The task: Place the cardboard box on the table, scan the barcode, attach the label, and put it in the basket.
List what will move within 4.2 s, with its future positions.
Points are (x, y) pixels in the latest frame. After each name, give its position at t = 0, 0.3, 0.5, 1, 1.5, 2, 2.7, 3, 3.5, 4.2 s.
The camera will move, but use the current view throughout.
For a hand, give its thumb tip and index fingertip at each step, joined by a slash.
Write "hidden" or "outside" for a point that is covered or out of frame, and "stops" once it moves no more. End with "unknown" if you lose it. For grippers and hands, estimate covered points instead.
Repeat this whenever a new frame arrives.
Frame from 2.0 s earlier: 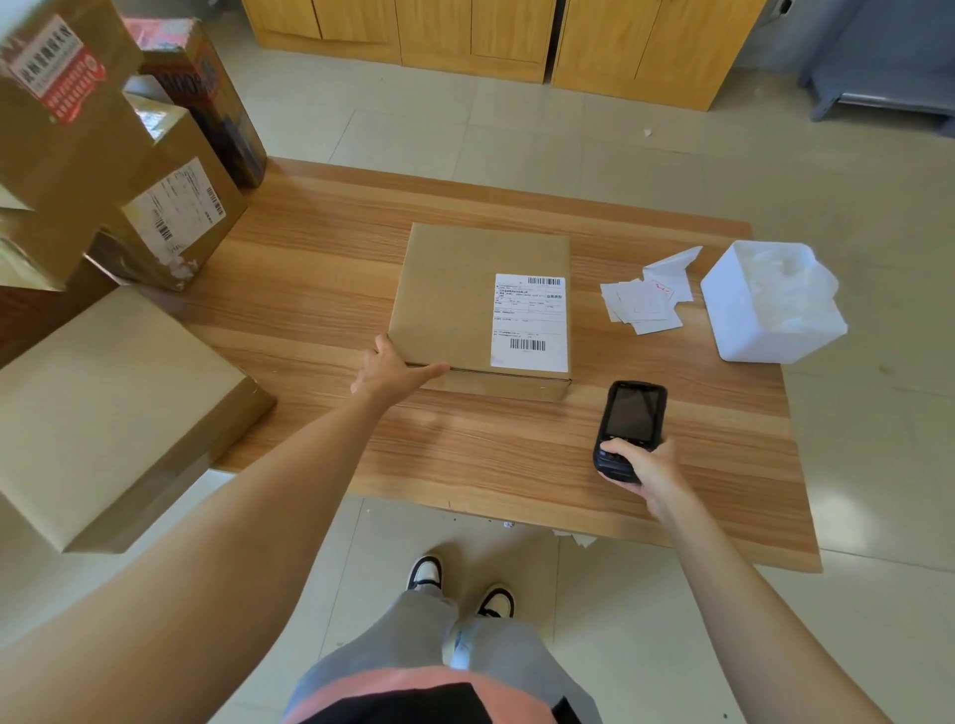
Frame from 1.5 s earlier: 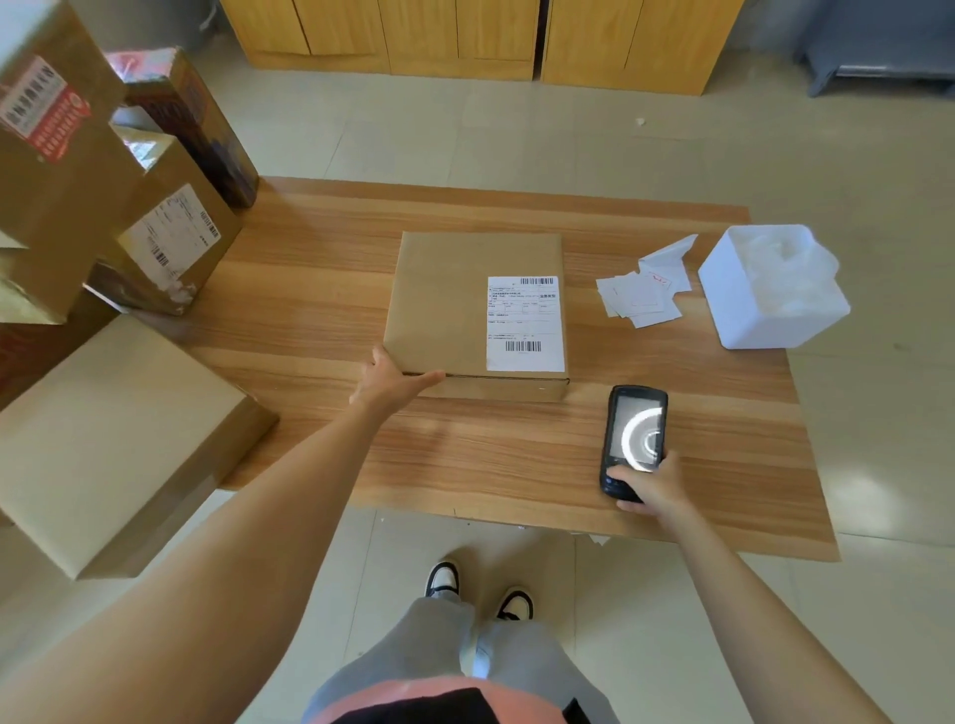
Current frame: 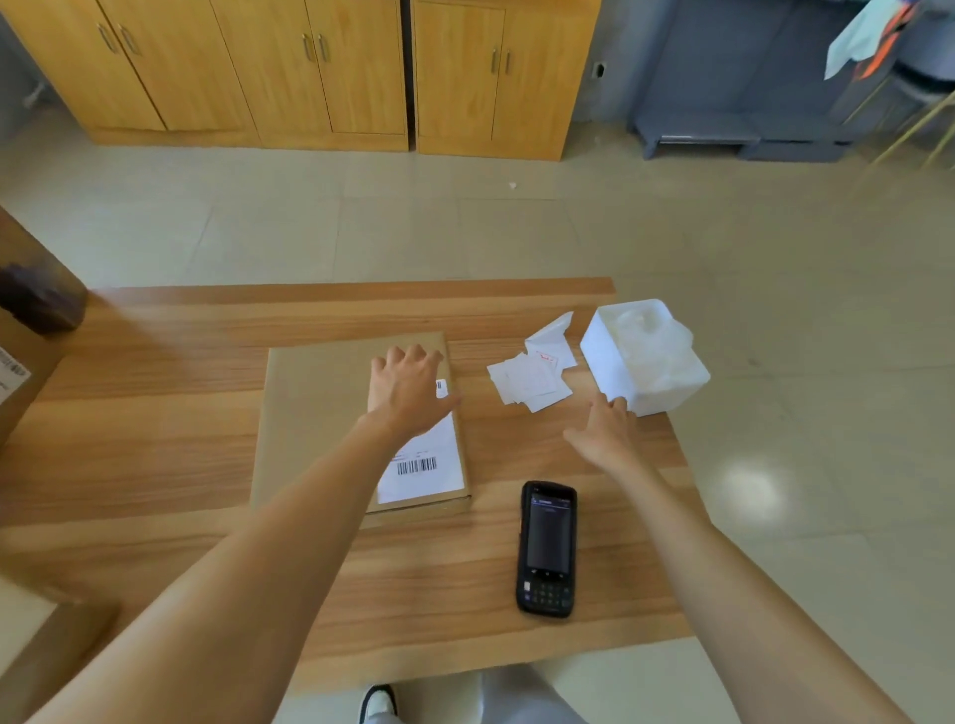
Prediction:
white sticker with red stamp: (551, 342) (551, 342) (551, 342) (548, 335) (559, 304) (555, 314) (550, 348) (550, 349) (543, 361) (543, 341)
left hand: (464, 387)/(436, 354) (519, 366)/(492, 337) (526, 370)/(501, 346) (526, 376)/(503, 355) (530, 349)/(510, 325) (550, 325)/(537, 300) (538, 307)/(543, 331) (539, 313)/(526, 321) (532, 320)/(527, 321) (533, 303)/(527, 310)
right hand: (569, 429)/(590, 403) (568, 388)/(574, 373) (559, 379)/(569, 361) (540, 350)/(544, 324) (558, 307)/(556, 299) (580, 301)/(568, 278) (546, 315)/(538, 302) (542, 315)/(540, 320) (532, 322)/(536, 328) (537, 305)/(549, 332)

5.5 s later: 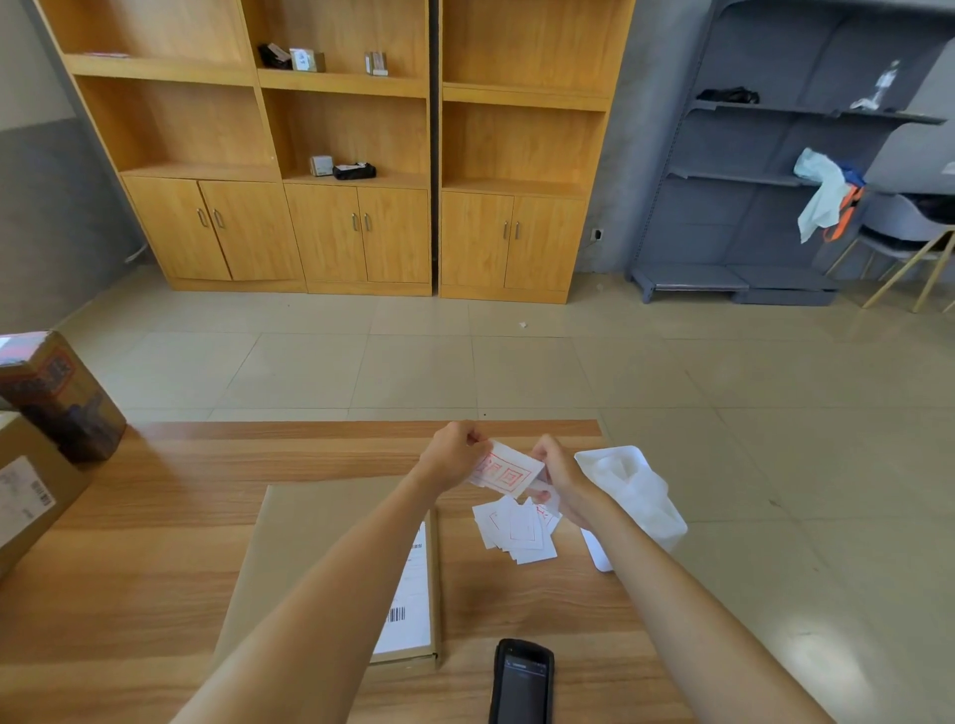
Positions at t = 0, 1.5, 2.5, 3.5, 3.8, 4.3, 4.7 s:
white sticker with red stamp: (506, 470) (495, 457) (484, 447) (469, 444) (495, 460) (576, 468) (560, 471)
translucent sticker backing paper: (546, 493) (528, 510) (517, 516) (523, 496) (594, 478) (644, 479) (617, 491)
left hand: (484, 441)/(483, 447) (471, 424)/(472, 432) (466, 415)/(466, 418) (438, 423)/(437, 426) (469, 441)/(465, 441) (553, 447)/(550, 446) (537, 454)/(534, 452)
right hand: (535, 456)/(533, 468) (516, 477)/(507, 476) (513, 486)/(510, 484) (538, 496)/(539, 488) (604, 480)/(608, 470) (662, 479)/(667, 474) (633, 491)/(631, 483)

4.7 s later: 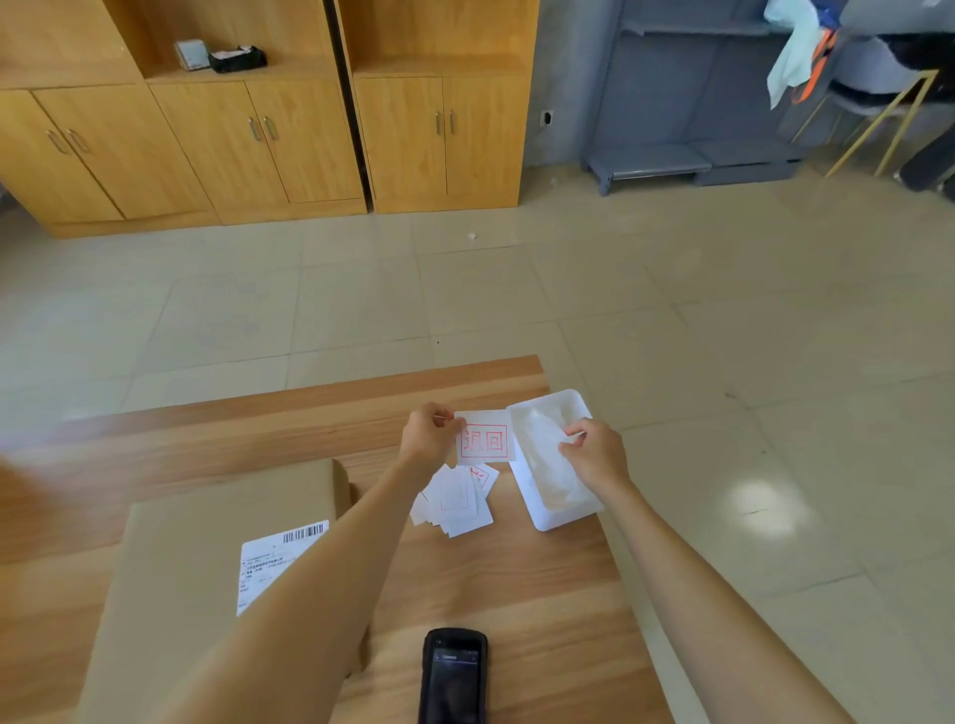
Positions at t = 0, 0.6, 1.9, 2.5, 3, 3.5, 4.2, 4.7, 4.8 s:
white sticker with red stamp: (483, 437) (465, 439) (184, 645) (197, 662) (193, 665) (194, 664) (197, 662) (212, 655) (210, 657)
left hand: (455, 421)/(452, 419) (437, 423)/(433, 421) (134, 672)/(135, 649) (139, 673)/(154, 651) (151, 661)/(124, 629) outside/(179, 628) (140, 651)/(71, 629) (161, 626)/(148, 633) (159, 623)/(151, 632)
right hand: (567, 448)/(566, 436) (540, 420)/(544, 415) (218, 634)/(220, 615) (233, 648)/(228, 631) (223, 639)/(246, 615) (188, 705)/(191, 642) (259, 619)/(308, 550) (291, 590)/(339, 571) (287, 590)/(314, 578)

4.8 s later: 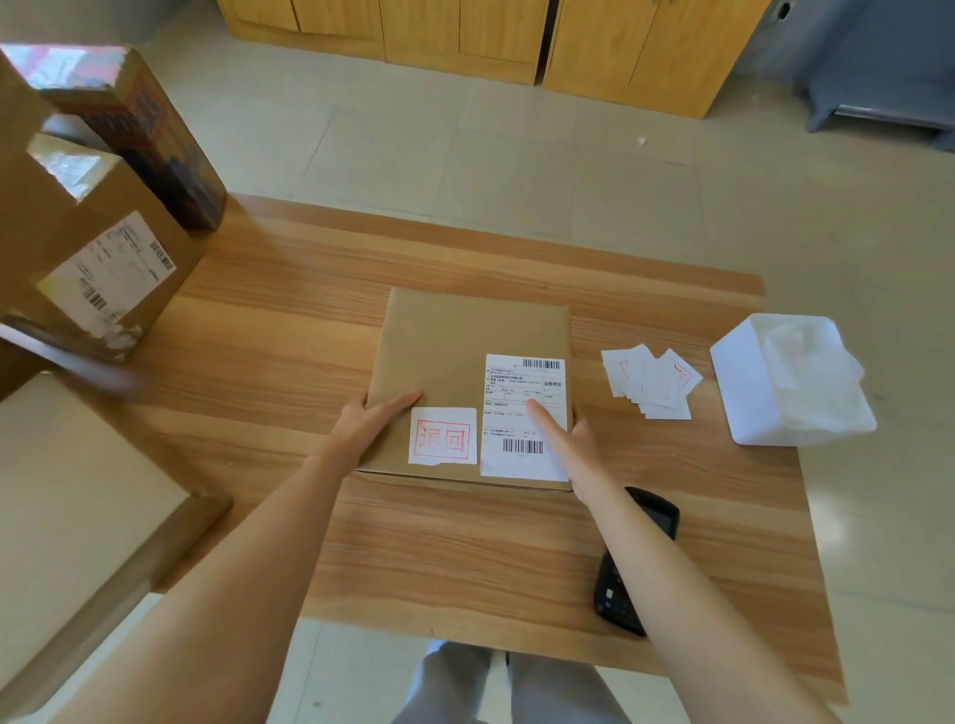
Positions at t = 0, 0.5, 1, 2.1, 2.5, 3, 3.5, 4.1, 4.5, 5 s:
flat cardboard box with shipping label: (472, 387) (470, 389) (466, 341) outside outside hidden hidden hidden hidden outside
white sticker with red stamp: (443, 436) (441, 438) (441, 409) outside outside hidden hidden hidden hidden outside
left hand: (419, 393)/(391, 400) (420, 391)/(396, 403) (398, 356)/(381, 369) outside unknown
right hand: (524, 406)/(538, 406) (524, 406)/(537, 410) (540, 352)/(560, 332) (167, 694)/(203, 564) outside unknown

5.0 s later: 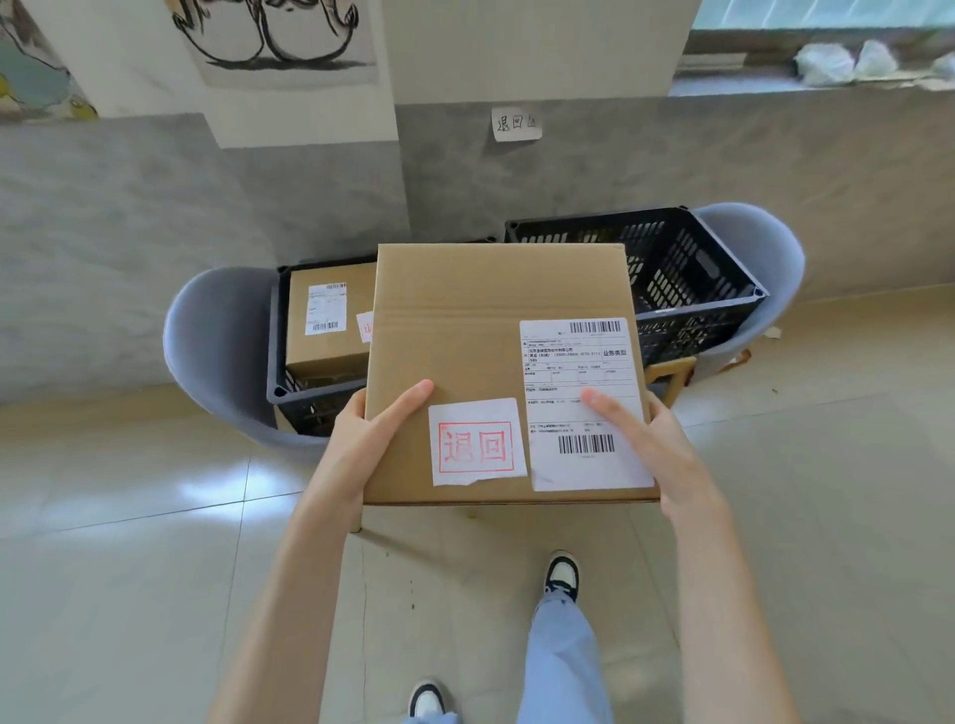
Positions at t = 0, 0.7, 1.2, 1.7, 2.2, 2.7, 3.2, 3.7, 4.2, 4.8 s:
flat cardboard box with shipping label: (507, 373) (624, 222) (626, 194) (618, 221) (587, 273) (571, 308) (565, 317) stops
white sticker with red stamp: (477, 442) (621, 253) (619, 216) (614, 240) (586, 293) (571, 329) (565, 338) (568, 338) (570, 328) (570, 328)
left hand: (429, 379)/(405, 384) (570, 229)/(537, 247) (584, 194)/(549, 217) (585, 225)/(559, 242) (559, 282)/(542, 295) (550, 308)/(523, 328) (542, 322)/(513, 333) (549, 323)/(521, 331) (591, 246)/(572, 242) (677, 164)/(670, 148)
right hand: (583, 397)/(591, 379) (678, 227)/(677, 233) (671, 201)/(676, 206) (654, 226)/(656, 230) (618, 273)/(622, 273) (600, 306)/(601, 313) (595, 317)/(594, 319) (591, 320)/(606, 318) (620, 250)/(625, 239) (728, 174)/(743, 157)

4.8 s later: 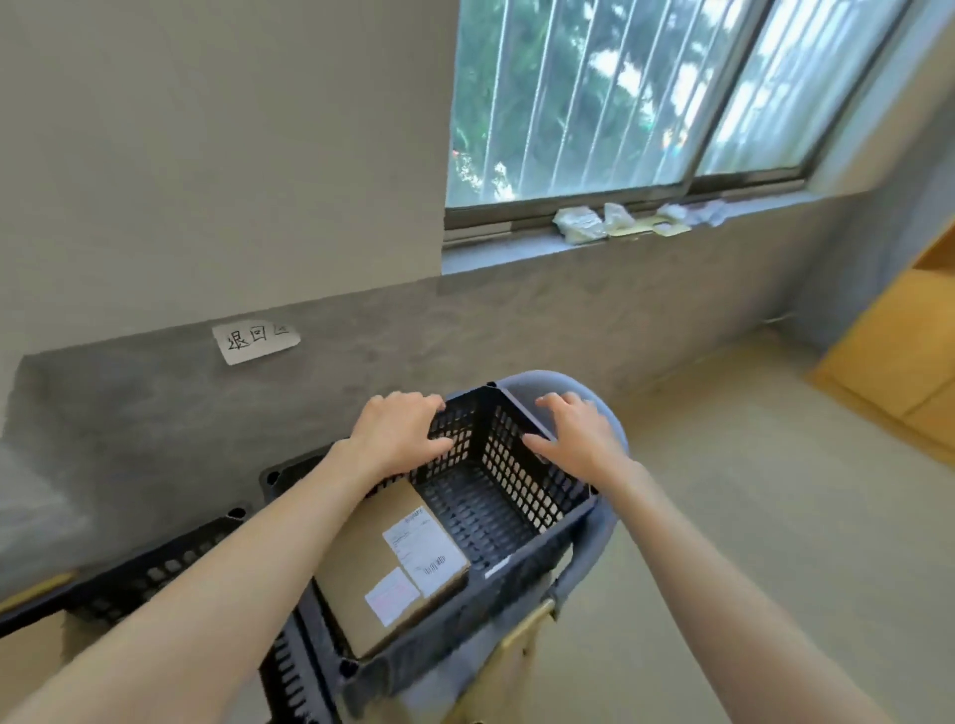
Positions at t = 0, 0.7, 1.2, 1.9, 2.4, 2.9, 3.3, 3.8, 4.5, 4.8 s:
left hand: (455, 431)/(444, 398) outside unknown
right hand: (523, 430)/(537, 395) outside unknown

